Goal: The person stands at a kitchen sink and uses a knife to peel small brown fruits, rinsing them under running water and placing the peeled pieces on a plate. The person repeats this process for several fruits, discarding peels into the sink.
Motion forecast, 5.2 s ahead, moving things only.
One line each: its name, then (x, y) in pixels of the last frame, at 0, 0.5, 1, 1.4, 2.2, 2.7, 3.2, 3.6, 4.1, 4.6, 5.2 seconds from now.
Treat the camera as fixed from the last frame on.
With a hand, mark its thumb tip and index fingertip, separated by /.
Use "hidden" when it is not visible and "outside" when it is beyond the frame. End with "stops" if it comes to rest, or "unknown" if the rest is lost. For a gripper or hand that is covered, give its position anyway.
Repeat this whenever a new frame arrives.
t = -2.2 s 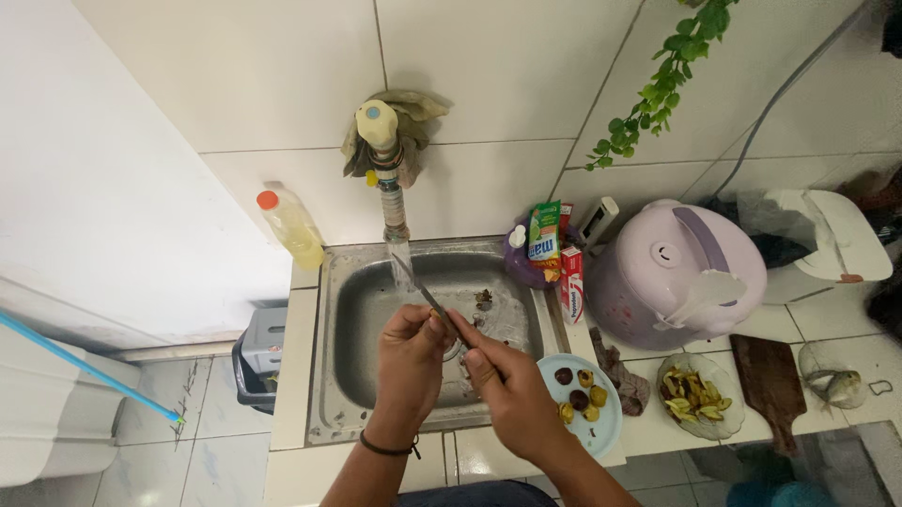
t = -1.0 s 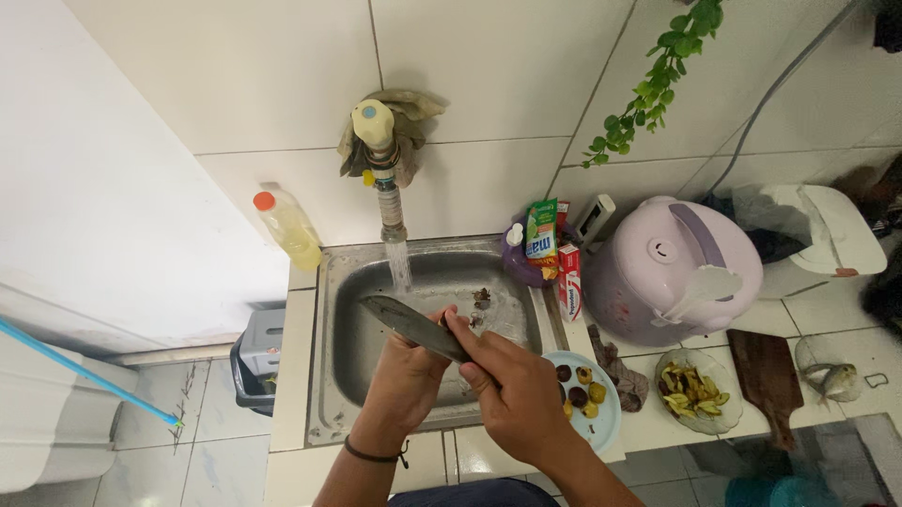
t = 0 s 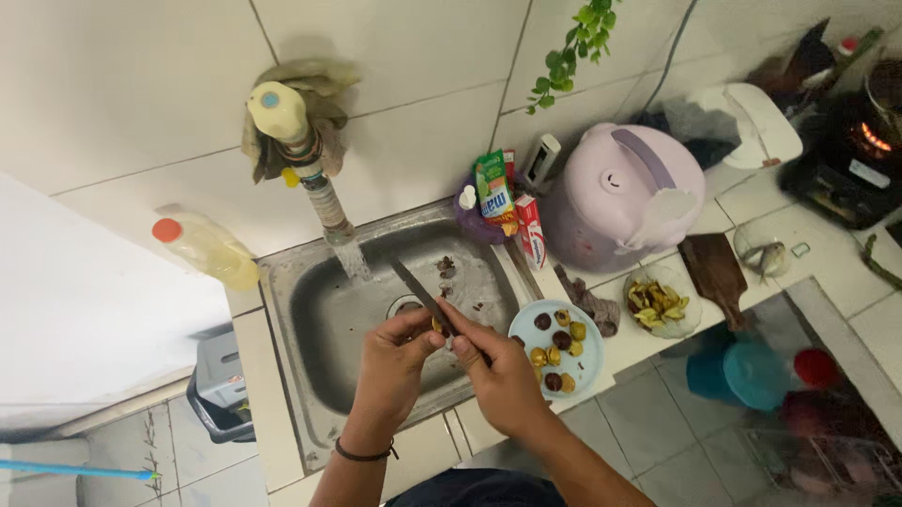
kitchen knife with black handle: (437, 313) (423, 315) (422, 297) (419, 292) (447, 294) (452, 295) (399, 295) (394, 303) (395, 308) (410, 292) (401, 301)
small round brown fruit with yellow flesh: (438, 324) (428, 310) (424, 301) (429, 293) (421, 302) (423, 305) (406, 293) (402, 294) (406, 299) (414, 302) (412, 290)
left hand: (443, 335)/(443, 316) (427, 319)/(429, 296) (425, 312)/(422, 289) (417, 305)/(426, 283) (406, 301)/(428, 287) (405, 288)/(430, 293) (401, 298)/(412, 278) (407, 296)/(411, 286) (412, 302)/(413, 290) (411, 301)/(417, 293) (407, 298)/(421, 275)
right hand: (453, 340)/(442, 300) (440, 343)/(441, 287) (435, 330)/(432, 285) (434, 323)/(441, 274) (460, 310)/(435, 291) (435, 311)/(437, 296) (421, 319)/(419, 283) (415, 331)/(412, 283) (417, 335)/(414, 283) (425, 321)/(416, 290) (420, 326)/(417, 277)

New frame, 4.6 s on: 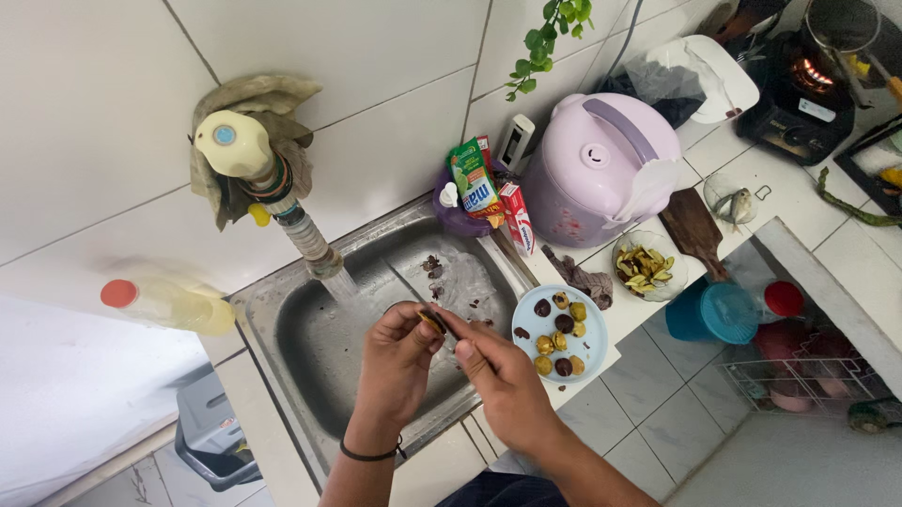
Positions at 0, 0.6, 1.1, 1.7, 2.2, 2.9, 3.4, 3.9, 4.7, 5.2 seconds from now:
left hand: (428, 321)/(432, 311) (424, 319)/(431, 290) (427, 325)/(438, 296) (436, 329)/(445, 302) (435, 327)/(444, 295) (435, 328)/(437, 293) (444, 331)/(449, 306) (440, 330)/(443, 302) (441, 333)/(447, 301) (446, 337)/(443, 305)

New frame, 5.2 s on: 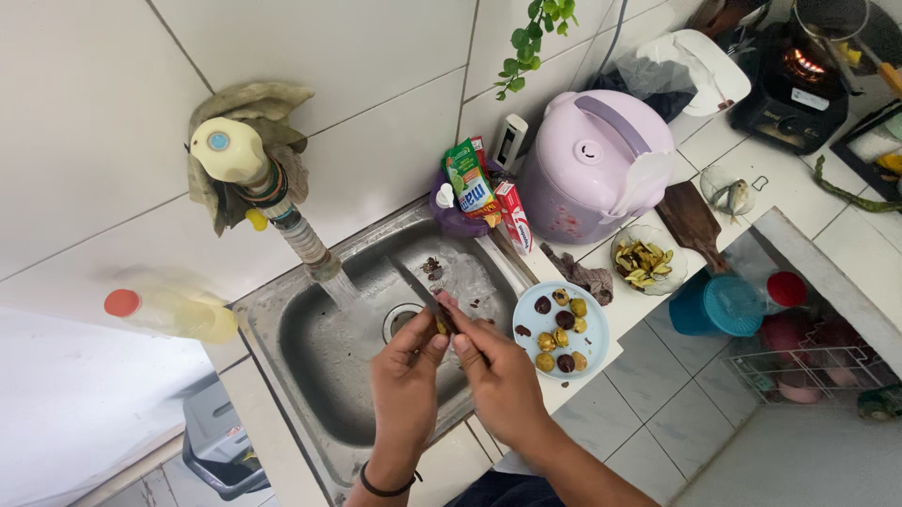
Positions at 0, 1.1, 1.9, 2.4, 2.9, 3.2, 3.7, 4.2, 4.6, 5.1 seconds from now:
kitchen knife with black handle: (438, 311) (451, 313) (427, 330) (434, 314) (432, 324) (441, 309) (433, 320) (446, 301) (446, 309) (446, 311)
small round brown fruit with yellow flesh: (441, 325) (423, 311) (432, 315) (431, 330) (439, 313) (437, 323) (436, 306) (443, 320) (437, 316) (430, 312)
left hand: (443, 335)/(440, 304) (419, 322)/(415, 299) (425, 333)/(420, 303) (438, 340)/(433, 311) (424, 327)/(424, 310) (438, 330)/(435, 316) (431, 329)/(427, 316) (442, 329)/(435, 318) (424, 317)/(423, 302) (428, 328)/(424, 313)
right hand: (458, 342)/(447, 299) (466, 340)/(457, 295) (457, 354)/(443, 300) (459, 345)/(448, 302) (457, 350)/(450, 294) (462, 337)/(453, 295) (456, 347)/(450, 292) (459, 329)/(457, 294) (462, 337)/(463, 285) (454, 335)/(446, 293)

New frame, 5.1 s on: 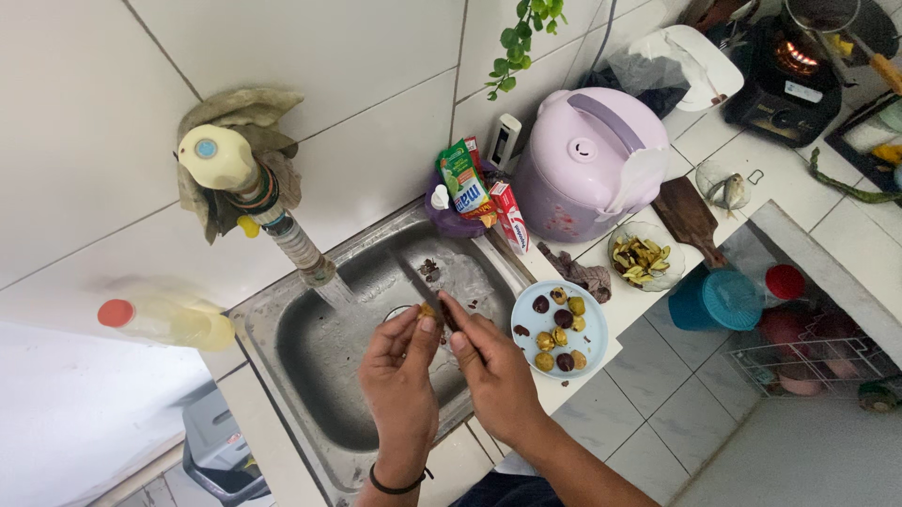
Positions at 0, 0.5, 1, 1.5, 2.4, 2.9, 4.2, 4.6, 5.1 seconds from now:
kitchen knife with black handle: (443, 310) (428, 298) (338, 297) (385, 301) (633, 323) (668, 330) (589, 327) (536, 344) (477, 314)
small round brown fruit with yellow flesh: (427, 311) (420, 316) (339, 330) (355, 317) (566, 323) (562, 334) (554, 338) stops
small round brown fruit with yellow flesh: (564, 362) (564, 362) (564, 362) (564, 362) (564, 362) (564, 362) (391, 291) (408, 305) (461, 309)
left hand: (425, 327)/(421, 312) (414, 332)/(409, 319) (343, 338)/(334, 327) (360, 311)/(362, 307) (566, 337)/(572, 320) (545, 323)/(554, 318) (407, 290)/(407, 276) (406, 308)/(416, 288) (469, 316)/(475, 296)
right hand: (451, 334)/(442, 292) (437, 325)/(428, 302) (354, 321)/(362, 306) (407, 326)/(396, 282) (623, 341)/(636, 303) (655, 334)/(664, 299) (579, 336)/(576, 305) (532, 326)/(516, 310) (499, 338)/(486, 288)

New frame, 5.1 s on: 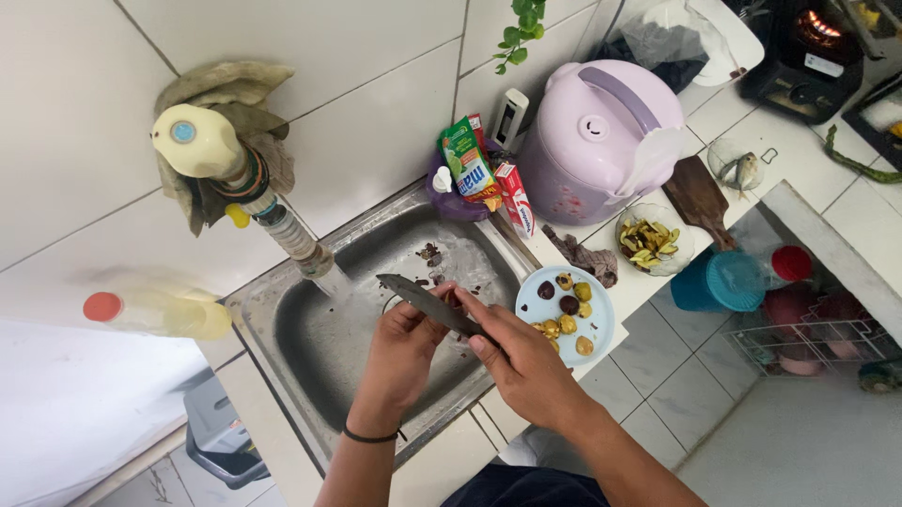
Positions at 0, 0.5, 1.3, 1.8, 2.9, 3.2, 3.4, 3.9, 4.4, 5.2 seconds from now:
kitchen knife with black handle: (448, 314) (447, 309) (435, 322) (438, 293) (428, 320) (437, 300) (484, 282) (422, 325) (433, 288) (431, 310)
small round brown fruit with yellow flesh: (443, 300) (440, 305) (436, 297) (437, 305) (429, 297) (430, 311) (430, 297) (421, 300) (432, 305) (429, 293)
left hand: (443, 314)/(451, 291) (447, 314)/(452, 296) (434, 314)/(436, 288) (433, 319)/(431, 297) (427, 315)/(427, 288) (438, 319)/(434, 297) (425, 315)/(427, 285) (421, 315)/(417, 295) (428, 318)/(423, 297) (424, 313)/(424, 292)
right hand: (471, 340)/(459, 285) (473, 342)/(457, 290) (459, 346)/(449, 284) (457, 320)/(441, 277) (455, 345)/(437, 285) (460, 328)/(444, 279) (489, 302)/(484, 258) (455, 350)/(435, 290) (457, 321)/(445, 277) (458, 341)/(443, 283)

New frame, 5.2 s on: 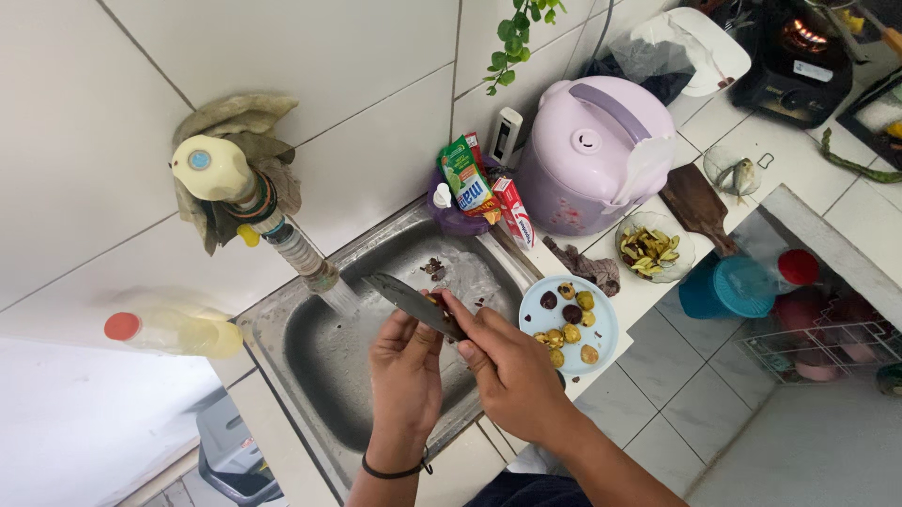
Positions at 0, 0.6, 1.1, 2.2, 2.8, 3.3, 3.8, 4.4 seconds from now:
kitchen knife with black handle: (434, 315) (440, 308) (436, 321) (446, 301) (439, 318) (445, 308) (445, 303) (474, 292)
small round brown fruit with yellow flesh: (434, 303) (431, 317) (436, 303) (448, 320) (444, 305) (448, 307) (443, 317) (445, 307)
left hand: (429, 319)/(428, 300) (435, 322)/(434, 301) (430, 319)/(432, 294) (443, 326)/(447, 305) (441, 320)/(442, 294) (447, 320)/(447, 296) (444, 324)/(441, 304) (443, 323)/(439, 295)
right hand: (461, 344)/(445, 289) (461, 337)/(448, 290) (463, 347)/(449, 289) (464, 324)/(454, 284) (466, 347)/(455, 292) (472, 341)/(462, 287) (465, 332)/(454, 290) (485, 320)/(478, 283)

